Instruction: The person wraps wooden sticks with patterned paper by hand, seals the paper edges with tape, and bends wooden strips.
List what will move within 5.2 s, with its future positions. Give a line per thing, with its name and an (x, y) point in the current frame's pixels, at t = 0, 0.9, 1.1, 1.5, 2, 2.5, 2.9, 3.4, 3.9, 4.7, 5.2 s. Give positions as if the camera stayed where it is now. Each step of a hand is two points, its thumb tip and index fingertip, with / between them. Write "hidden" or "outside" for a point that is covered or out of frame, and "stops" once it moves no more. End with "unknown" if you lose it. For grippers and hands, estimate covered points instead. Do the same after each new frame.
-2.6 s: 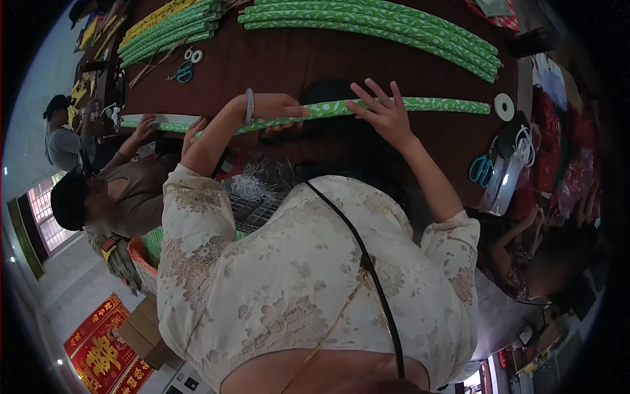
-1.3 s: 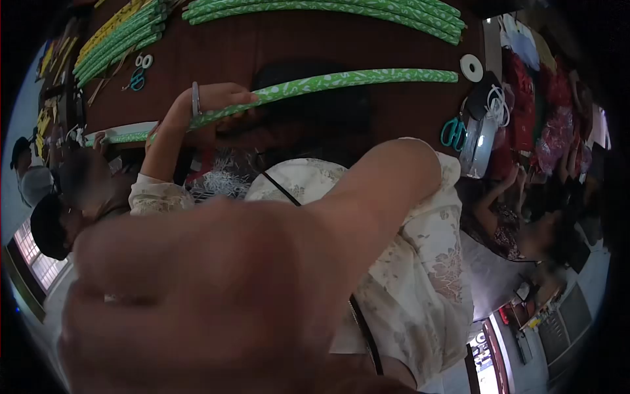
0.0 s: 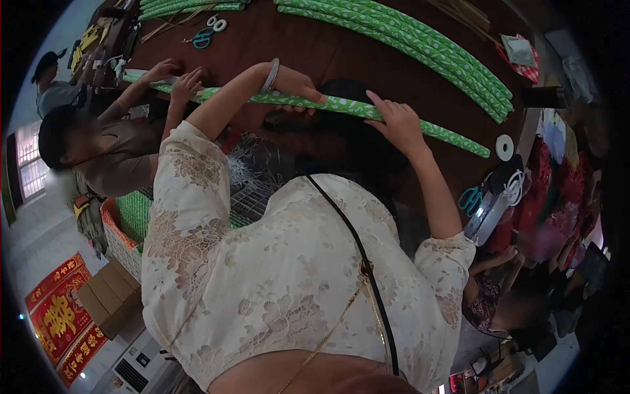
green patterned paper-wrapped stick: (333, 103) (372, 92) (367, 92) (360, 97) (353, 110) (348, 115) (353, 126) (357, 131) (363, 128) (358, 113) (360, 113)
left hand: (327, 102)/(306, 113) (371, 77)/(374, 72) (347, 62)/(352, 56) (307, 43)/(313, 41) (263, 32)/(271, 28) (248, 38)/(263, 34) (295, 57)/(312, 59) (288, 46)/(291, 46) (334, 80)/(341, 84) (313, 70)/(331, 80) (312, 62)/(331, 71)
right hand: (372, 119)/(370, 93) (392, 136)/(403, 113) (393, 143)/(404, 121) (392, 151)/(402, 130) (390, 165)/(399, 145) (380, 176)/(392, 152) (375, 171)/(386, 147) (376, 173)/(386, 149) (376, 161)/(387, 137) (350, 146)/(374, 115) (435, 198)/(452, 192)

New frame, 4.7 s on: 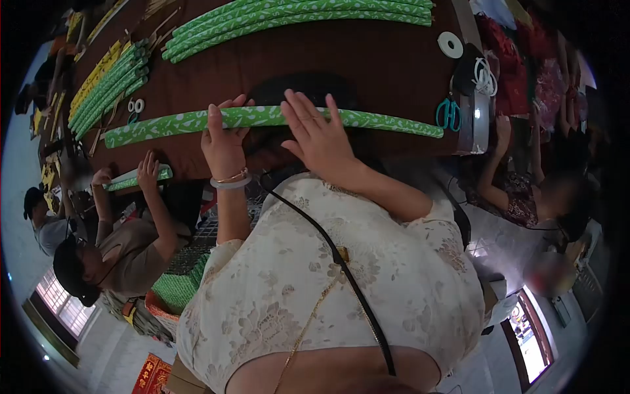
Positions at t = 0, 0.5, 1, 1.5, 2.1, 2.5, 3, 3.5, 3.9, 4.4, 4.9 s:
green patterned paper-wrapped stick: (268, 116) (279, 110) (289, 100) (292, 36) (295, 28) (274, 26) stops
left hand: (208, 108)/(232, 102) (202, 103)/(227, 95) (185, 104)/(205, 94) (215, 49)/(225, 50) (249, 32)/(252, 36) (244, 79)/(242, 71) (223, 139)/(210, 127) (223, 142)/(217, 133) (214, 170)/(213, 171) (269, 260)/(271, 259) (271, 260)/(276, 259)
right hand: (287, 145)/(287, 106) (409, 135)/(422, 119) (412, 122)/(435, 112) (381, 75)/(388, 63) (380, 30)/(377, 29) (364, 73)/(360, 60) (363, 80)/(359, 68) (366, 76)/(364, 66) (208, 151)/(205, 143) (202, 161)/(189, 149) (201, 158)/(189, 146)

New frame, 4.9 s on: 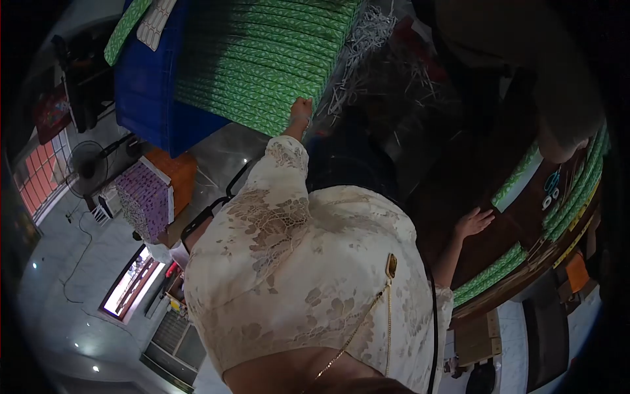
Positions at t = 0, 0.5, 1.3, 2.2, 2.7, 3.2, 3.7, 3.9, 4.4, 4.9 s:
green patterned paper roll with white flap: hidden hidden hidden (281, 81) (276, 78) (429, 153) (425, 311) (437, 308) (455, 302) (452, 298)
left hand: (309, 99)/(306, 104) (315, 101)/(313, 105) (300, 92)/(302, 84) (294, 90)/(300, 84) (289, 92)/(298, 77) (422, 148)/(426, 139) (425, 276)/(434, 271) (416, 300)/(421, 295) (404, 318)/(408, 317) (431, 301)/(436, 302)
right hand: (478, 208)/(492, 210) (478, 208)/(492, 210) (478, 209)/(492, 211) (477, 210)/(491, 211) (476, 207)/(490, 210) (457, 256)/(463, 253) (429, 298)/(439, 301) (414, 315)/(423, 318) (395, 324)/(402, 326) (404, 315)/(410, 320)

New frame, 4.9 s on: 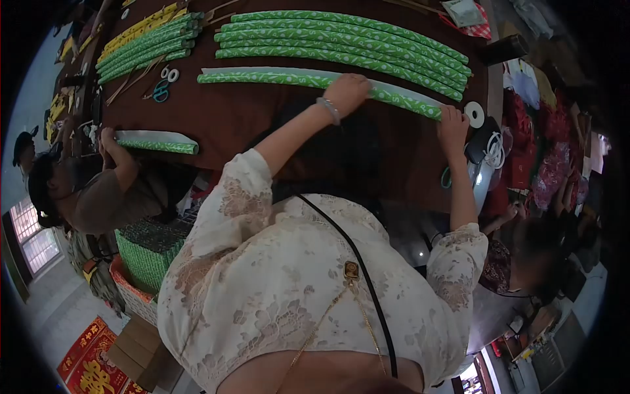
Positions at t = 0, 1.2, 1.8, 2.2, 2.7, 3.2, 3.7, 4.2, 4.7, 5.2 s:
green patterned paper roll with white flap: (325, 81) (340, 90) (340, 92) (337, 95) (335, 93) (321, 93) stops
white tape roll: (474, 114) (474, 114) (473, 114) (457, 102) (376, 92) (359, 93) (347, 95) (341, 100) (314, 146) (300, 80)
left hand: (367, 100)/(368, 87) (296, 94)/(298, 79) (293, 94)/(298, 83) (293, 95)/(301, 87) (291, 96)/(300, 85) (317, 96)/(319, 87) (332, 104)/(335, 95) (334, 115)/(329, 111) (276, 124)/(272, 122) (215, 76)/(215, 80)
right hand: (439, 119)/(441, 106) (426, 126)/(432, 115) (464, 121)/(472, 115) (461, 103)/(459, 96) (386, 100)/(379, 100) (367, 108)/(366, 102) (352, 113)/(357, 100) (350, 117)/(351, 107) (323, 154)/(303, 140) (307, 71)/(310, 84)

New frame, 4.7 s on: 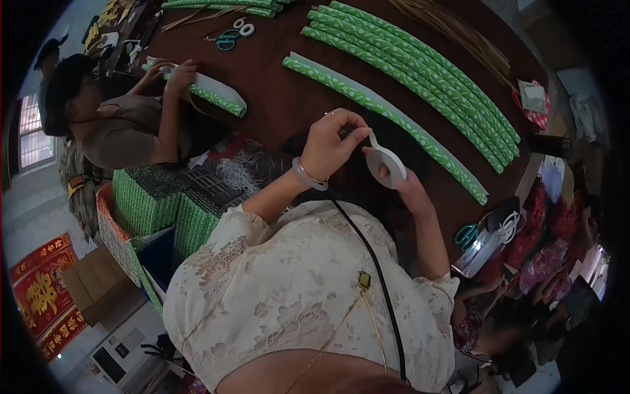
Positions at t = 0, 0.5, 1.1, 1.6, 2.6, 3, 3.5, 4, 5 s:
white tape roll: (386, 167) (387, 95) (380, 91) (379, 92) (379, 89) (398, 101) (447, 140) stops
left hand: (364, 132)/(359, 128) (300, 51)/(296, 54) (295, 54)/(293, 55) stops
right hand: (394, 179)/(373, 156) (399, 94)/(393, 105) (374, 93)/(375, 98) (372, 94)/(376, 99) (371, 87)/(378, 99) (392, 100)/(399, 117) (442, 135)/(442, 144) (438, 142)/(449, 147) (435, 138)/(444, 143)

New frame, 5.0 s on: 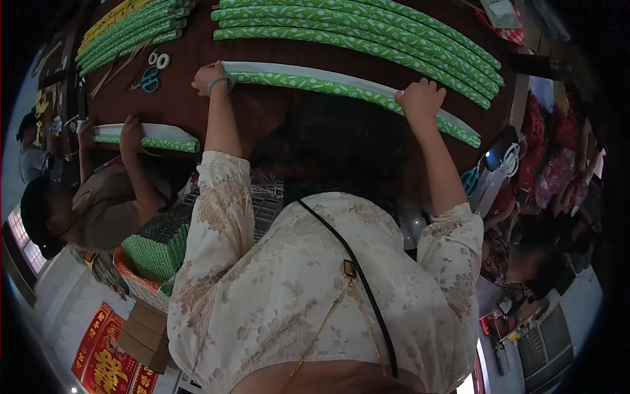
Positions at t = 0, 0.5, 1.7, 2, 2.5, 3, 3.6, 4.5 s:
white tape roll: (415, 95) (411, 90) (425, 93) (425, 94) (425, 94) (425, 95) (426, 95) (438, 101)
left hand: (219, 62)/(215, 66) (219, 61)/(214, 65) (346, 72)/(336, 64) (330, 73)/(320, 60) (245, 65)/(226, 55) (223, 69)/(210, 75) (347, 70)/(342, 62) (389, 90)/(378, 80)
right hand: (403, 94)/(415, 97) (403, 92)/(412, 92) (406, 89)/(410, 90) (406, 89)/(410, 89) (405, 89)/(410, 88) (408, 90)/(410, 89) (406, 90)/(411, 89) (415, 99)/(437, 115)

